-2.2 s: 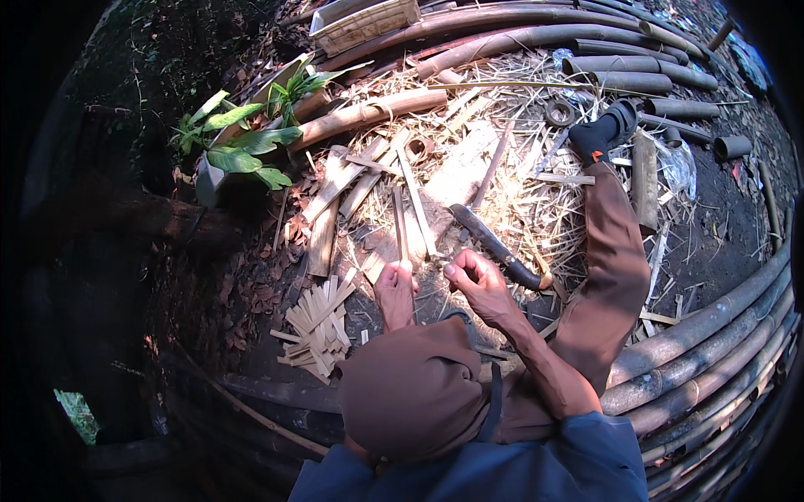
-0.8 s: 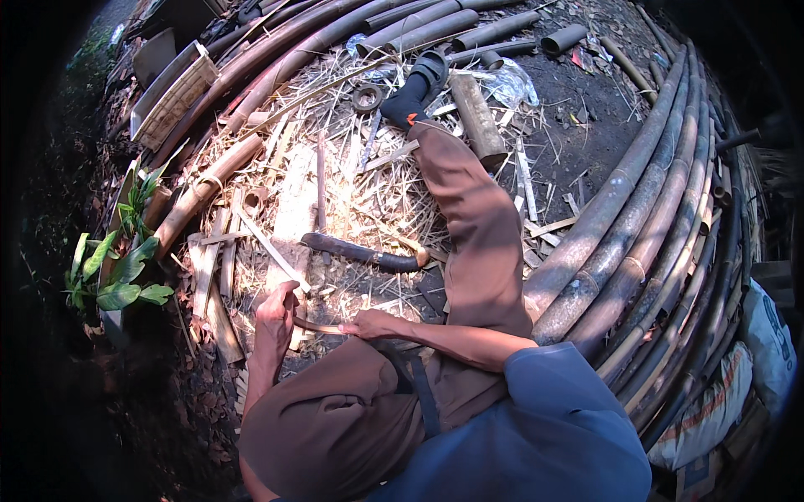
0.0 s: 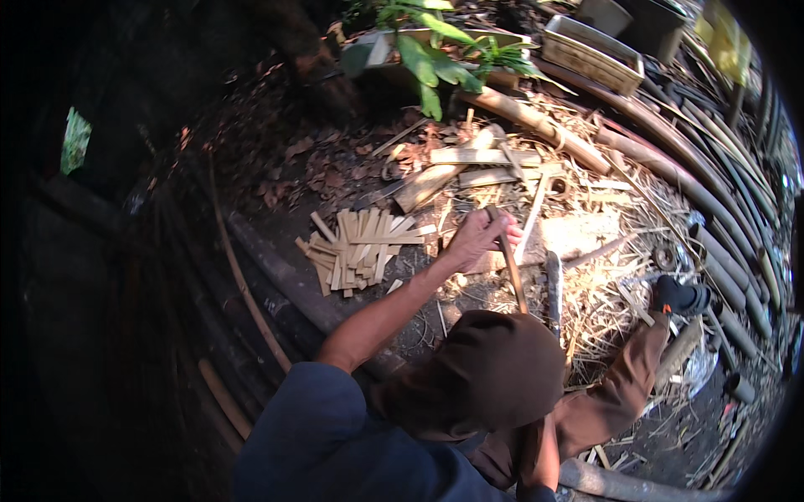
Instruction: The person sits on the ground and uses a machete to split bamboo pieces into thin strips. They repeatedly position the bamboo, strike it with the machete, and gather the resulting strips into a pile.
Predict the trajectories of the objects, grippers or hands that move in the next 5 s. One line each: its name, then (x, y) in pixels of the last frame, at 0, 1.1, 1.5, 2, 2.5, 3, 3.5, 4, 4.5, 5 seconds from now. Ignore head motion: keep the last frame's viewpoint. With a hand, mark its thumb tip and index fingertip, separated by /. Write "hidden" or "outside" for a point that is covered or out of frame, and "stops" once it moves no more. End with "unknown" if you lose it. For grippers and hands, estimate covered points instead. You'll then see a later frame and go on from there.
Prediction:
machete with black handle: (554, 286) (554, 286) (554, 286) (554, 286) (557, 315) (543, 312) (548, 306) (531, 290) (518, 274) (525, 269)
thin brown bamboo strip: (510, 261) (505, 275) (659, 473) outside outside stops
flat bamboo slat with tan skin: (531, 218) (531, 218) (531, 218) (531, 218) (531, 218) (522, 229) (508, 198) (510, 208) (535, 224) (472, 289)
left hand: (508, 219)/(512, 222) (486, 259)/(482, 272) (496, 283)/(488, 291) (497, 300)/(490, 304) (488, 279)/(487, 276) (523, 238)/(519, 224) (507, 205)/(505, 199) (481, 184)/(482, 177) (486, 192)/(492, 205) (503, 250)/(510, 247)
right hand: (538, 327)/(530, 348) (527, 347)/(511, 364) outside outside (550, 343)/(568, 343) (536, 349)/(548, 346) (531, 336)/(532, 344) (516, 324)/(522, 329) (512, 305)/(512, 315) (531, 311)/(541, 315)

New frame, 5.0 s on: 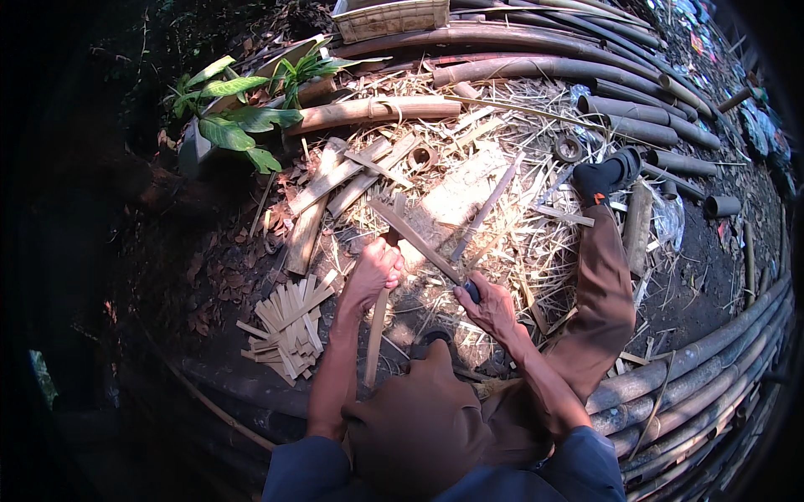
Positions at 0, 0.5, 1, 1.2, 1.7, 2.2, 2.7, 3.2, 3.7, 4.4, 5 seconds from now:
machete with black handle: (428, 254) (500, 199) (444, 218) (443, 224) (448, 227) (436, 204) (438, 207) (379, 238) (396, 242) (419, 235) (437, 254)
flat bamboo slat with tan skin: (379, 314) (390, 239) (413, 244) (426, 241) (431, 242) (429, 233) (433, 232) (402, 252) (420, 249) (419, 219) (412, 201)
left hand: (395, 251)/(401, 242) (370, 222)/(398, 231) (417, 239)/(430, 247) (423, 238)/(436, 248) (432, 238)/(441, 248) (425, 230)/(438, 242) (427, 228)/(450, 235) (403, 260)/(387, 243) (405, 249)/(392, 236) (398, 184)/(391, 185) (343, 164)/(342, 167)
right hand: (457, 290)/(470, 287) (492, 258)/(498, 246) (465, 251)/(454, 271) (466, 256)/(446, 275) (469, 257)/(451, 272) (451, 265)/(446, 240) (459, 267)/(455, 235) (401, 296)/(405, 277) (416, 292)/(415, 277) (444, 269)/(448, 262) (454, 295)/(461, 284)

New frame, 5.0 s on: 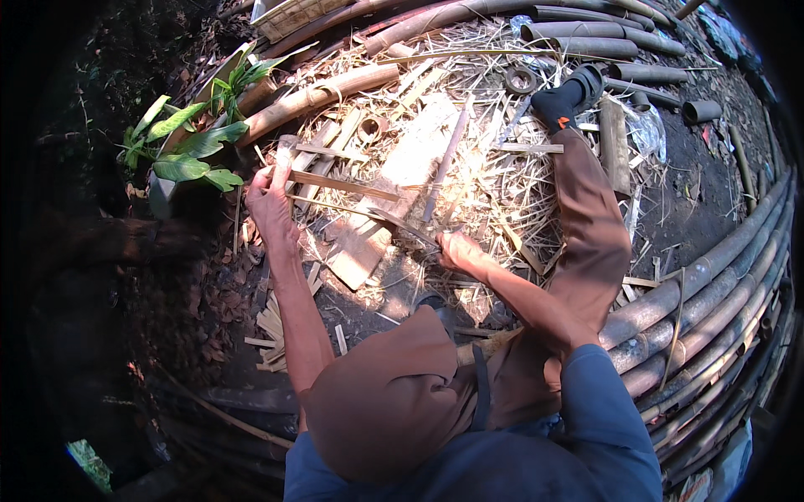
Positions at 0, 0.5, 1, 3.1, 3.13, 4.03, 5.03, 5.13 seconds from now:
machete with black handle: (400, 226) (411, 251) (376, 233) (397, 238) (399, 238) (373, 237) (441, 220) (441, 220)
flat bamboo slat with tan skin: (337, 184) (313, 217) (323, 225) (360, 258) (363, 255) (344, 211) (538, 202) (652, 240)
pale thin bamboo strip: (329, 206) (344, 258) stops
left hand: (269, 172)/(270, 175) (254, 215)/(271, 217) (274, 230)/(297, 239) (355, 279)/(352, 282) (354, 281)/(353, 287) (286, 232)/(305, 235) (374, 245)/(394, 237) (434, 255)/(455, 255)
right hand: (428, 261)/(432, 248) (432, 290)/(434, 265) (385, 259)/(399, 266) (424, 264)/(438, 263) (423, 265)/(438, 265) (398, 264)/(409, 266) (475, 201)/(472, 185) (574, 216)/(565, 195)

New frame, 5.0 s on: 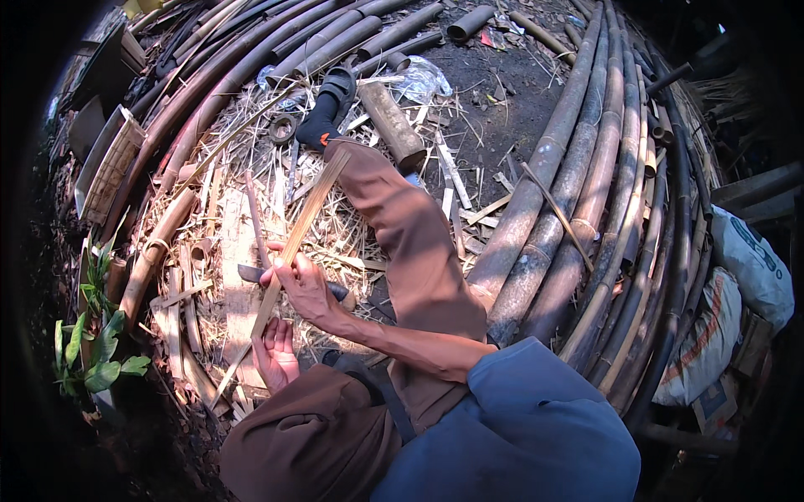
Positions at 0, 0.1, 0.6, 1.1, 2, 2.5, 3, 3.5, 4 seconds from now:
machete with black handle: (291, 281) (291, 281) (291, 281) (291, 281) (261, 287) (198, 321) (200, 334) (198, 334) (194, 331)
flat bamboo slat with tan skin: (299, 236) (373, 202) (546, 209) (489, 270) stops
pale thin bamboo strip: (231, 373) (231, 373) (231, 373) (219, 374) (162, 378) (152, 388) (174, 375) (169, 374) (155, 386)
left hand: (250, 339)/(263, 321) (290, 320)/(311, 307) (294, 354)/(297, 348) (232, 360)/(242, 368) (187, 342)/(183, 337) (206, 342)/(230, 332) (221, 326)/(243, 320) (218, 326)/(240, 319) (212, 338)/(235, 320)
right hand: (277, 262)/(275, 247) (350, 218)/(338, 204) (554, 218)/(565, 199) (330, 276)/(325, 261) (318, 315)/(296, 279) (230, 327)/(250, 344) (227, 332)/(254, 352) (225, 334)/(255, 353) (235, 354)/(224, 336)

